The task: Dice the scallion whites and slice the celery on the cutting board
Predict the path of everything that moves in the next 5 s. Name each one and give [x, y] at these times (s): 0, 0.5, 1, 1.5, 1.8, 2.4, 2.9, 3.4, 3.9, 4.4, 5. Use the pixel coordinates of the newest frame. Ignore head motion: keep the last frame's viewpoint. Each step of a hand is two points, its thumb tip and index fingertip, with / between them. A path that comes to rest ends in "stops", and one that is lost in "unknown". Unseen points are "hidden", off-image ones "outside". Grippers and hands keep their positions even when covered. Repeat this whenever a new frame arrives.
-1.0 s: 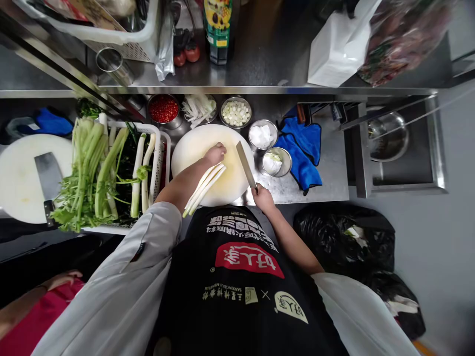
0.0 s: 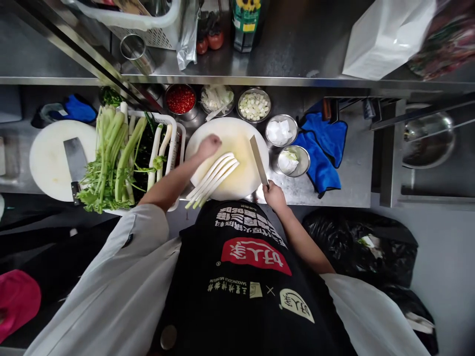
steel cleaver with black handle: [260, 162] [248, 169] [249, 170] [248, 168] [251, 168] [251, 168] [245, 170] [247, 167] [248, 168] [244, 167] [243, 163]
bunch of scallion white stalks: [212, 178] [222, 176] [223, 181] [224, 181] [224, 180] [225, 181] [223, 182] [224, 181] [224, 181] [222, 183] [221, 184]
left hand: [219, 140]/[218, 138] [232, 173]/[231, 162] [231, 167]/[233, 160] [237, 174]/[238, 164] [229, 162]/[232, 158] [237, 169]/[237, 164] [237, 172]/[237, 164] [237, 172]/[238, 164] [234, 168]/[234, 161] [237, 173]/[238, 163] [235, 172]/[238, 163]
right hand: [265, 185]/[264, 185] [258, 193]/[259, 188] [258, 193]/[258, 188] [260, 192]/[260, 186] [261, 191]/[260, 185] [261, 191]/[262, 185] [260, 194]/[260, 188] [260, 192]/[261, 185] [260, 190]/[260, 184] [258, 190]/[258, 183] [254, 184]/[255, 185]

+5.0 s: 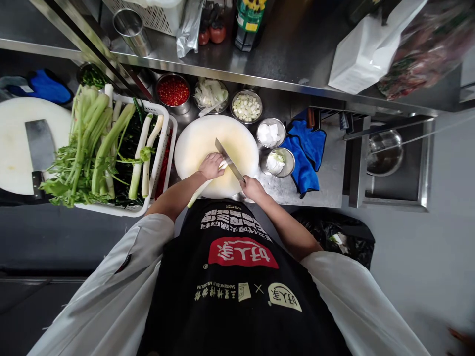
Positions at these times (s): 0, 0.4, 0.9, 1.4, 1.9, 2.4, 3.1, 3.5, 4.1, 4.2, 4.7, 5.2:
steel cleaver with black handle: [230, 161] [233, 169] [232, 164] [229, 166] [222, 160] [224, 165] [229, 170] [223, 168] [227, 171] [223, 170] [216, 165] [219, 170]
bunch of scallion white stalks: [208, 182] [208, 179] [206, 180] [206, 180] [205, 182] [202, 185] [202, 183] [201, 184] [201, 183] [200, 183] [200, 184] [194, 181]
left hand: [222, 170]/[225, 161] [220, 174]/[222, 166] [218, 173]/[220, 163] [219, 171]/[221, 159] [218, 172]/[220, 161] [215, 172]/[217, 162] [213, 174]/[215, 166] [213, 174]/[216, 165] [211, 176]/[213, 168] stops
right hand: [240, 182]/[242, 183] [244, 189]/[245, 189] [244, 187]/[245, 183] [242, 188]/[242, 185] [235, 182]/[237, 182] [241, 187]/[242, 186] [243, 190]/[243, 190] [235, 186]/[236, 186] [242, 191]/[242, 190] [240, 190]/[240, 189] [230, 186]/[231, 185] [236, 191]/[236, 190]

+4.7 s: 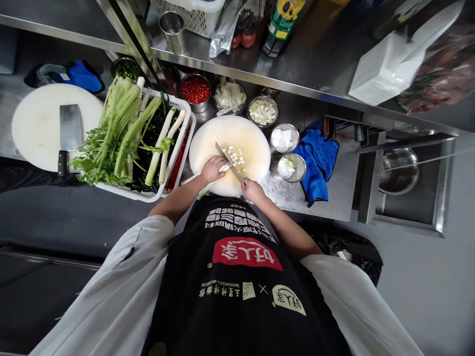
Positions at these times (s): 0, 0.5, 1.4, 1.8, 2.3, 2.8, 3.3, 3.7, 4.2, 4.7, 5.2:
steel cleaver with black handle: [230, 163] [233, 169] [231, 170] [227, 167] [230, 170] [232, 170] [220, 162] [228, 169] [220, 165] stops
bunch of scallion white stalks: [212, 180] [206, 176] [206, 177] [206, 175] stops
left hand: [224, 172]/[226, 166] [221, 173]/[224, 166] [220, 173]/[223, 167] [218, 177]/[221, 169] [218, 174]/[222, 166] [217, 174]/[220, 168] [217, 172]/[220, 166] [214, 175]/[217, 169] stops

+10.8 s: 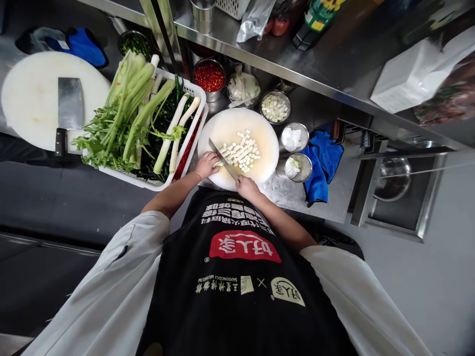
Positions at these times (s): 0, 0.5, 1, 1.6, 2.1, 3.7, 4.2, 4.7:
steel cleaver with black handle: [224, 160] [231, 167] [220, 161] [227, 167] [226, 168] [267, 164] [269, 161] [273, 166]
bunch of scallion white stalks: [216, 164] [216, 164] [215, 165] [215, 167] [215, 167] [244, 89] stops
left hand: [218, 167]/[221, 164] [216, 168]/[218, 165] [216, 168]/[217, 165] [217, 168]/[217, 166] [217, 169]/[217, 167] [245, 105]/[245, 102] [238, 128]/[242, 126] [243, 177]/[248, 156]
right hand: [236, 181]/[237, 182] [245, 188]/[246, 189] [234, 183]/[235, 183] [241, 188]/[242, 189] [239, 186]/[239, 187] [266, 185]/[264, 188] [268, 183]/[265, 186] [272, 182]/[273, 188]

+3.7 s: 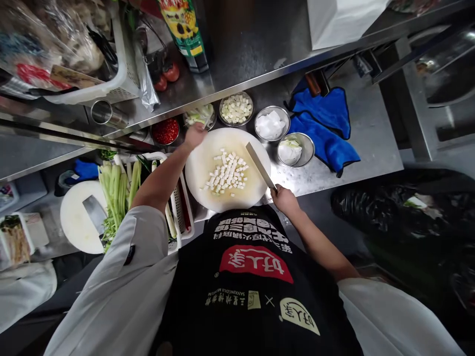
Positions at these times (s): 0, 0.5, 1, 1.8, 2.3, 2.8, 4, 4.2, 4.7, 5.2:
steel cleaver with black handle: [261, 167] [261, 165] [267, 169] [259, 185] [275, 165] [294, 148] [268, 173] [265, 166] [250, 178] [264, 175]
diced scallion pieces: [228, 172] [228, 172] [228, 172] [232, 170] [258, 147] [271, 124] stops
left hand: [208, 132]/[206, 129] [214, 153]/[218, 148] [246, 193]/[238, 171] [249, 172]/[245, 162] [268, 148]/[267, 137] [260, 117]/[263, 118] [208, 143]/[205, 141] [237, 179]/[230, 169] [242, 172]/[232, 162] [257, 159]/[255, 150]
right hand: [271, 190]/[273, 192] [272, 187]/[273, 189] [275, 185]/[280, 190] [264, 198]/[272, 200] [278, 181]/[284, 187] [292, 164]/[299, 170] [277, 192]/[286, 196] [272, 183]/[281, 187] [258, 193]/[268, 192] [268, 194]/[275, 197]

